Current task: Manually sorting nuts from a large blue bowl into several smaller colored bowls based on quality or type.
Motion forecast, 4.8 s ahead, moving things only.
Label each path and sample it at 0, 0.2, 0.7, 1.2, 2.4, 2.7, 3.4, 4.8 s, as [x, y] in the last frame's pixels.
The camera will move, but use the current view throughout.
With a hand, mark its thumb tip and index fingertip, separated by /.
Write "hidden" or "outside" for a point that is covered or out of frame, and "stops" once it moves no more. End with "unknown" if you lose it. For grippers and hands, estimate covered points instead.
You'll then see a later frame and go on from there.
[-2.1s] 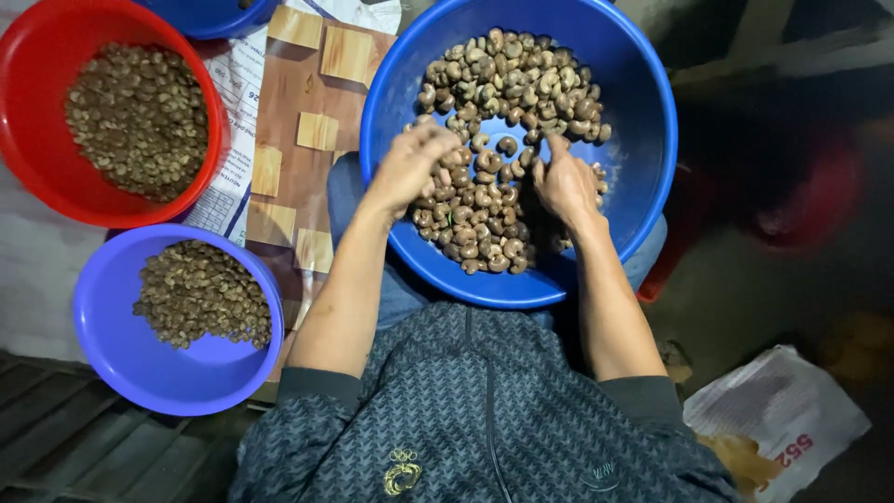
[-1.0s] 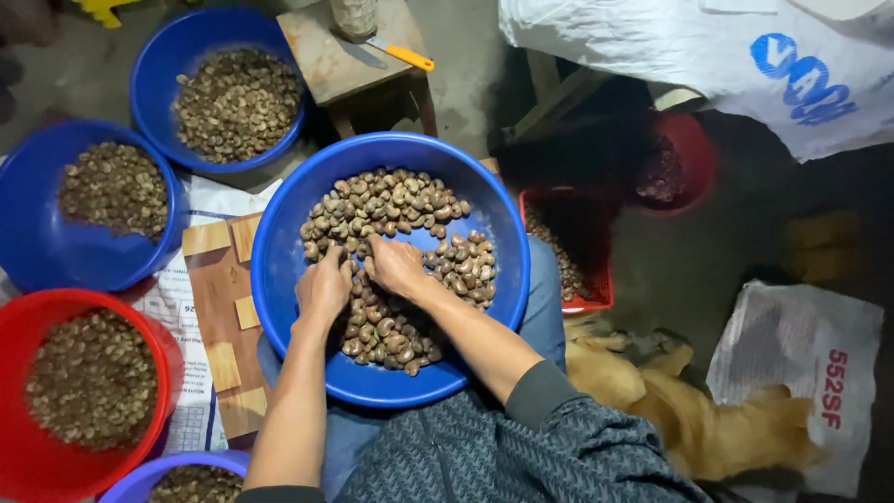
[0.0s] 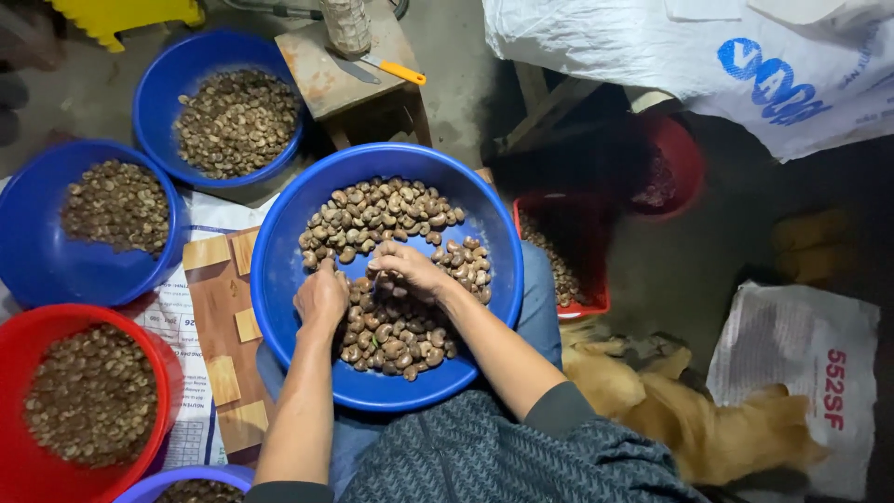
handful of cashew nuts: [393, 282] [391, 280] [399, 283] [391, 294] hidden hidden [474, 245] hidden
left hand: [343, 274]/[337, 271] [342, 280]/[333, 279] [338, 280]/[328, 278] [347, 279]/[350, 281] [359, 283]/[358, 278] [364, 280]/[363, 278] [421, 225]/[413, 220] [369, 289]/[376, 278]
right hand: [372, 263]/[374, 262] [376, 265]/[371, 258] [385, 254]/[383, 263] [381, 262]/[375, 266] [439, 242]/[436, 233] [416, 240]/[428, 236] [485, 222]/[467, 233] [449, 230]/[455, 218]

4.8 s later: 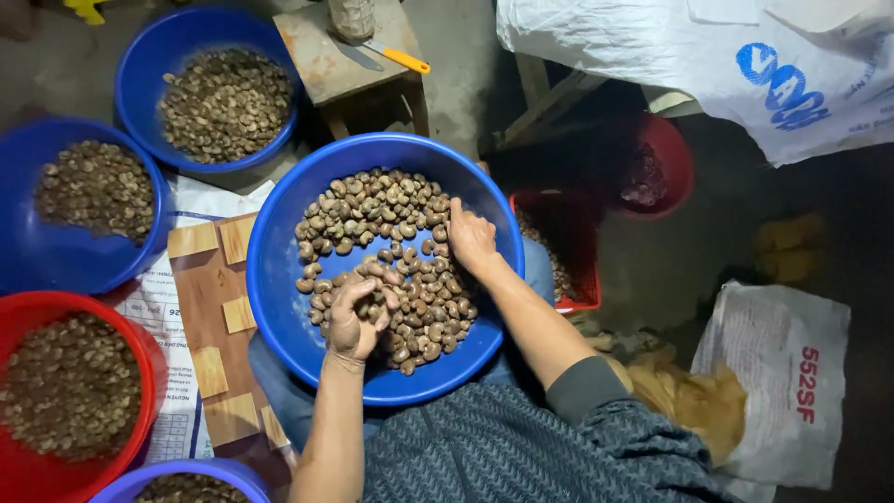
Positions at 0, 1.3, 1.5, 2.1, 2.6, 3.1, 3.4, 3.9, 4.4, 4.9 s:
handful of cashew nuts: hidden [436, 282] [407, 306] [422, 300] [570, 241] hidden hidden hidden hidden hidden
left hand: [371, 282]/[379, 271] [370, 273]/[380, 273] [368, 265]/[380, 270] [441, 286]/[443, 286] [399, 294]/[400, 293] [381, 310]/[381, 303] [414, 324]/[402, 295] [411, 336]/[406, 325] [397, 269]/[395, 265] [396, 274]/[394, 271]
right hand: [449, 224]/[455, 212] [411, 255]/[416, 264] [398, 278]/[397, 288] [420, 267]/[407, 279] [596, 211]/[565, 218] [579, 240]/[582, 252] [544, 211]/[543, 197] [418, 231]/[422, 221] [433, 221]/[434, 212] [411, 223]/[411, 211]

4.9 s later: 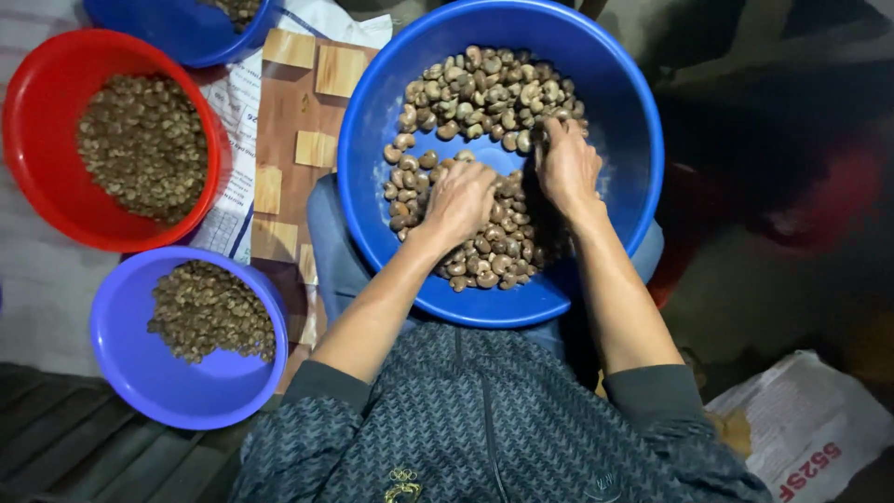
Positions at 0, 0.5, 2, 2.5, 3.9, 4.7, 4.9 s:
handful of cashew nuts: [558, 157] [549, 149] [564, 189] [560, 173] [562, 144] [538, 131] [572, 144]
left hand: [491, 193]/[491, 188] [482, 161]/[484, 144] [494, 149]/[492, 140] [498, 158]/[499, 148] [460, 164]/[462, 162] [458, 153]/[461, 152] [488, 141]/[491, 136]
right hand: [537, 146]/[543, 131] [546, 139]/[545, 125] [581, 147]/[564, 167] [574, 143]/[566, 159] [575, 104]/[562, 122] [523, 123]/[529, 126] [556, 136]/[558, 138]

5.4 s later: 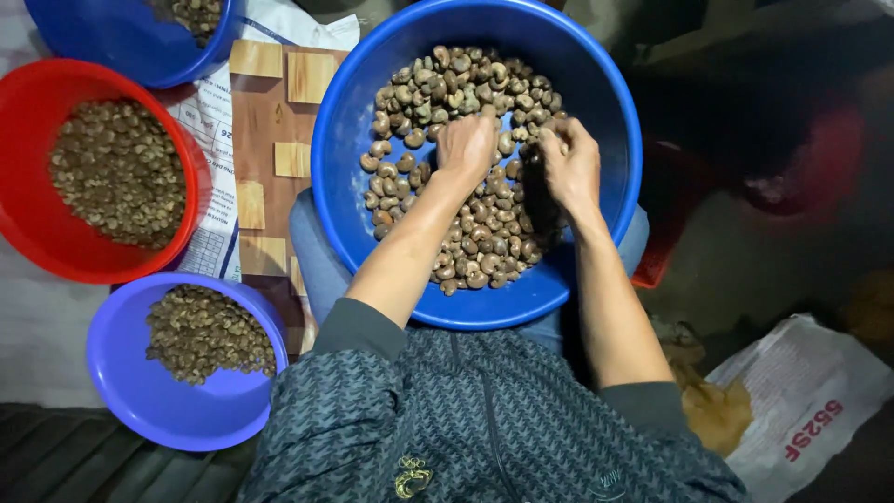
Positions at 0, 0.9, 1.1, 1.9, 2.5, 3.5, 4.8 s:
handful of cashew nuts: [556, 138] hidden hidden [497, 238] [658, 257] hidden hidden
left hand: [491, 145]/[485, 137] [424, 185]/[435, 185] [421, 189]/[428, 190] [517, 236]/[516, 214] [470, 235]/[469, 218] [468, 251]/[464, 230] [514, 129]/[518, 131]
right hand: [544, 132]/[545, 128] [490, 131]/[496, 128] [491, 132]/[502, 132] [500, 177]/[481, 198] [682, 240]/[665, 238] [547, 133]/[564, 112] [539, 175]/[541, 160]

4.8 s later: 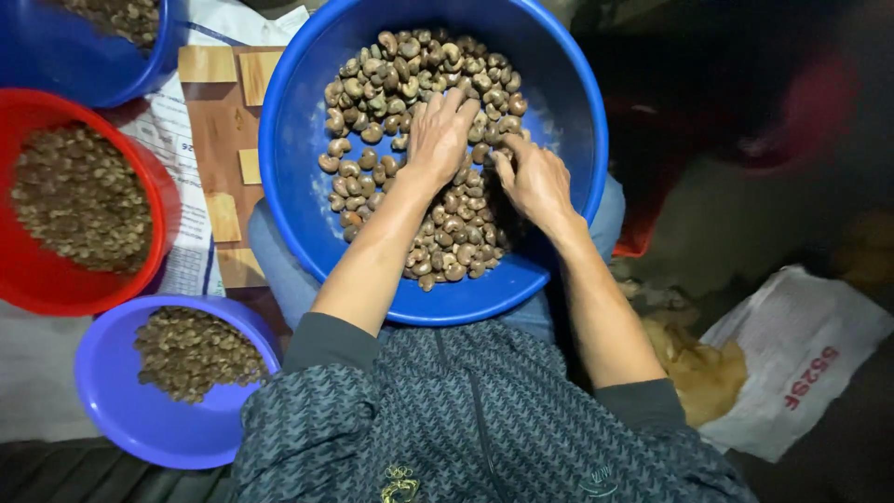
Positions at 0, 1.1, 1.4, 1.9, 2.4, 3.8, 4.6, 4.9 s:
handful of cashew nuts: hidden [506, 155] [516, 132] [505, 124] [494, 116] [426, 194] [490, 152] [496, 155]
left hand: [468, 111]/[475, 112] [450, 129]/[435, 128] [447, 126]/[436, 130] [360, 150]/[368, 164] [429, 138]/[424, 125] [362, 167]/[381, 161] [342, 334]/[282, 299] [160, 323]/[195, 290]
right hand: [498, 157]/[499, 140] [499, 125]/[501, 127] [527, 87]/[507, 118] [454, 117]/[473, 100] [502, 88]/[492, 106] [429, 174]/[413, 176] [507, 127]/[492, 125] unknown

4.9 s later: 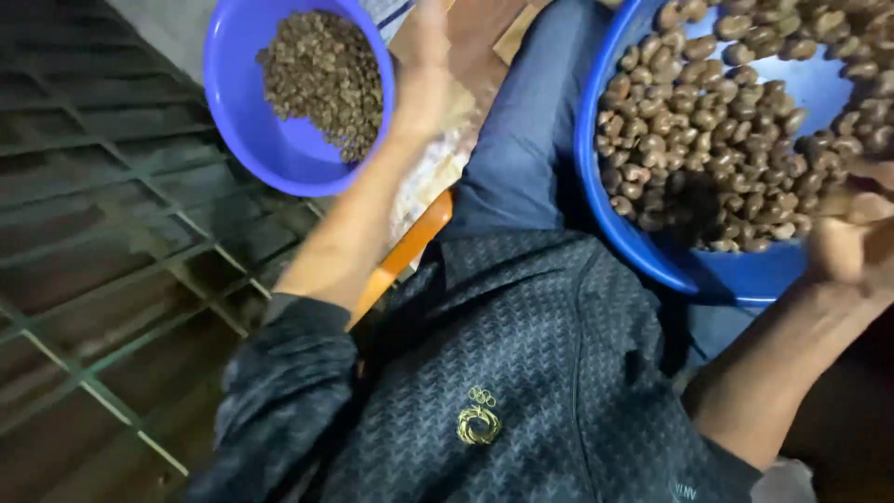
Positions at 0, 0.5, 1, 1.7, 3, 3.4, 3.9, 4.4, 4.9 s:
handful of cashew nuts: [886, 174] [862, 185] outside [778, 341] hidden hidden hidden hidden hidden
left hand: [432, 17]/[452, 20] [219, 46]/outside [537, 55]/[527, 4] [688, 150]/[714, 124] [694, 149]/[708, 130] [764, 114]/[760, 104] [737, 113]/[751, 112] [725, 104]/[765, 100] [748, 97]/[761, 106]

